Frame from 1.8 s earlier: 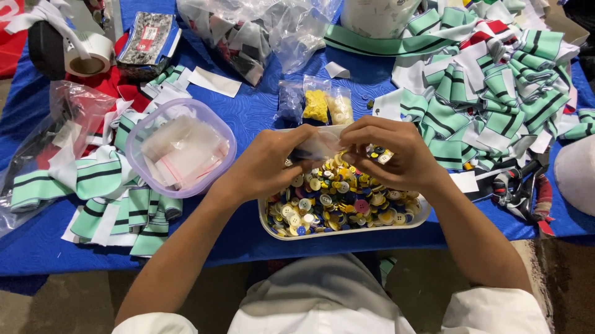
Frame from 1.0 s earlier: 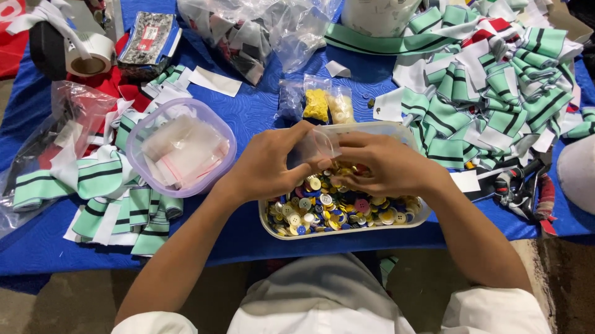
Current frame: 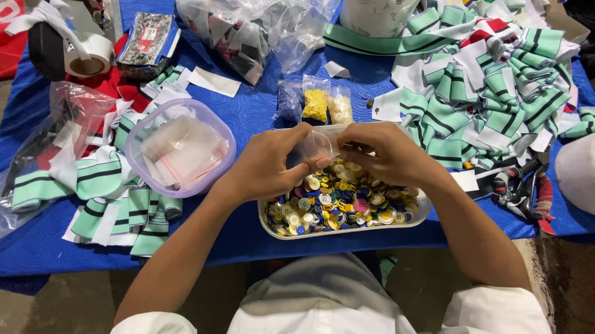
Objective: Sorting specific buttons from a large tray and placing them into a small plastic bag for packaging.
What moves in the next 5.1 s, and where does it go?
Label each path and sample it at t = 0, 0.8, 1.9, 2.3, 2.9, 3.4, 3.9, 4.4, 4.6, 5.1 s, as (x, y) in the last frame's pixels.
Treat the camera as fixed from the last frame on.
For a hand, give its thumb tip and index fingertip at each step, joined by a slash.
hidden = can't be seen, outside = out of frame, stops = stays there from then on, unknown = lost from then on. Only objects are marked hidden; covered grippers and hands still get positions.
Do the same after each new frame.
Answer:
left hand: (326, 163)/(318, 144) (327, 162)/(318, 145) (326, 166)/(317, 143) (326, 169)/(318, 144) (329, 174)/(323, 149) (321, 160)/(323, 116) (328, 162)/(328, 121) (327, 165)/(325, 142) stops
right hand: (344, 152)/(332, 148) (347, 154)/(328, 143) (344, 151)/(331, 154) (344, 144)/(332, 145) (345, 147)/(335, 141) (343, 148)/(333, 144) (333, 192)/(321, 171) (349, 147)/(332, 147) (350, 146)/(330, 143) (345, 151)/(332, 141)

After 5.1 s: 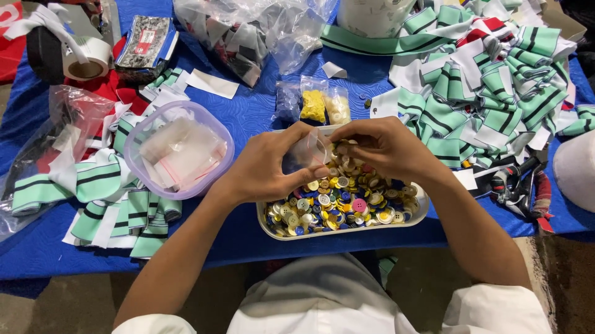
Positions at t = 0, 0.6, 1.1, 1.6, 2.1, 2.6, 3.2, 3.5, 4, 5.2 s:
left hand: (327, 170)/(322, 144) (327, 170)/(322, 143) (326, 172)/(320, 144) (329, 174)/(325, 149) (326, 181)/(326, 149) (313, 164)/(320, 125) (319, 162)/(324, 125) (321, 165)/(323, 134) stops
right hand: (343, 151)/(330, 141) (345, 190)/(332, 186) (343, 163)/(336, 161) (342, 153)/(335, 155) (343, 148)/(333, 144) (331, 192)/(319, 172) (338, 161)/(330, 161) (346, 149)/(332, 149) (347, 152)/(331, 141) (355, 186)/(340, 179)

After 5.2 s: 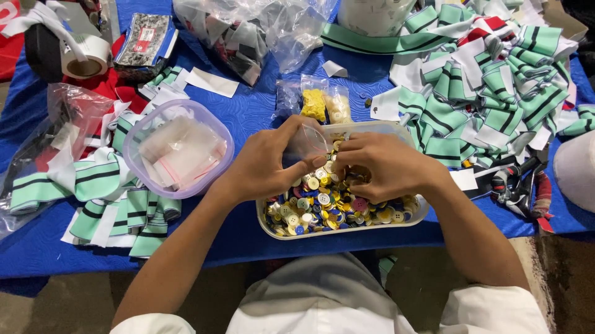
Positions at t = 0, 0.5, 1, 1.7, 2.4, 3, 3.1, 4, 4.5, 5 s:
small clear plastic bag: (306, 144) (306, 147) (310, 153) (313, 160) (315, 160) (314, 159) (314, 157) stops
left hand: (324, 161)/(322, 130) (326, 163)/(319, 133) (326, 168)/(319, 144) (326, 174)/(326, 152) (325, 175)/(327, 152) (327, 172)/(326, 152) (327, 169)/(326, 150) stops
right hand: (355, 185)/(340, 178) (348, 168)/(339, 167) (348, 149)/(337, 148) (341, 145)/(333, 142) (344, 184)/(329, 170) (343, 158)/(330, 146) (343, 154)/(330, 145) (353, 153)/(328, 142) (340, 181)/(332, 175) (346, 180)/(334, 172)

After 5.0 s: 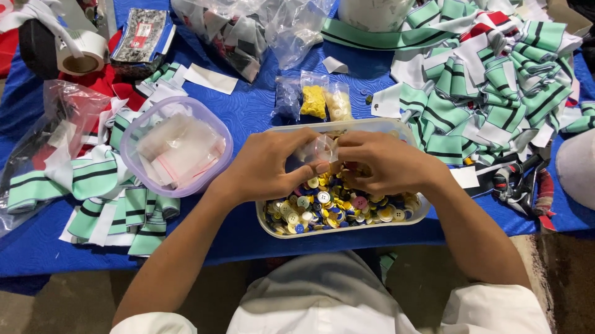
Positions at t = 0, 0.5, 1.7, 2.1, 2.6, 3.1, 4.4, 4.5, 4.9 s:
small clear plastic bag: (314, 151) (316, 151) (313, 159) (314, 144) (311, 134) (311, 136) (307, 144) stops
left hand: (326, 167)/(324, 146) (325, 166)/(324, 147) (324, 177)/(326, 150) (319, 169)/(325, 134) (314, 156)/(318, 120) (318, 155)/(325, 117) (323, 163)/(323, 140) stops
right hand: (346, 179)/(334, 170) (343, 182)/(334, 176) (338, 157)/(331, 155) (348, 132)/(341, 123) (336, 176)/(329, 171) (336, 196)/(327, 186) (342, 153)/(329, 145) (339, 157)/(324, 146) (347, 192)/(332, 186)

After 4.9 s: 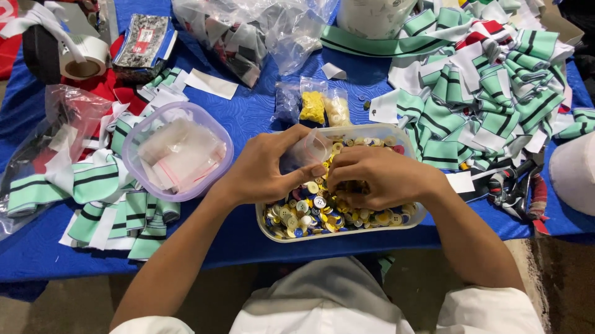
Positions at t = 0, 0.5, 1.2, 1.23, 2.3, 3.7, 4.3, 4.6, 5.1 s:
small clear plastic bag: (308, 150) (307, 151) (311, 156) (311, 156) (315, 138) (321, 144) (313, 135) (303, 143) (302, 146)
left hand: (324, 167)/(322, 145) (324, 168)/(321, 146) (326, 172)/(323, 147) (326, 173)/(324, 147) (319, 163)/(322, 113) (318, 165)/(323, 144) (309, 156)/(312, 129) (321, 166)/(321, 122) (323, 166)/(324, 128)
right hand: (345, 196)/(330, 191) (341, 163)/(326, 158) (348, 148)/(337, 148) (347, 148)/(337, 148) (331, 166)/(329, 162) (334, 161)/(321, 154) (353, 146)/(330, 146) (349, 157)/(325, 149) (346, 151)/(325, 146)

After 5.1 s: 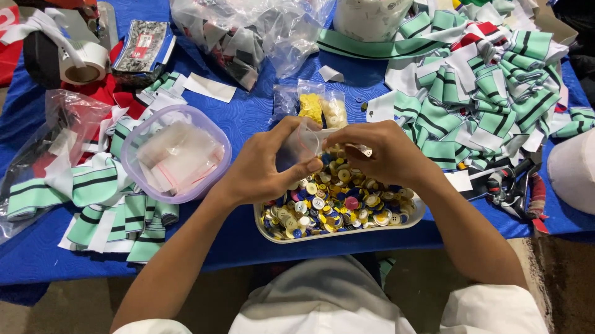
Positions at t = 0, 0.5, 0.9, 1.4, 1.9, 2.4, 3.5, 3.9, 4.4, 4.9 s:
small clear plastic bag: (300, 146) (304, 152) (308, 155) (312, 165) (311, 157) stops
left hand: (322, 165)/(322, 128) (324, 166)/(328, 141) (326, 171)/(327, 144) (327, 184)/(329, 148) (326, 171)/(329, 141) stops
right hand: (344, 151)/(324, 146) (344, 197)/(324, 192) (337, 177)/(326, 176) (340, 160)/(336, 155) (340, 156)/(335, 154) (341, 221)/(322, 194) (343, 160)/(323, 157) (346, 148)/(328, 146) (334, 180)/(322, 174) (334, 186)/(329, 182)

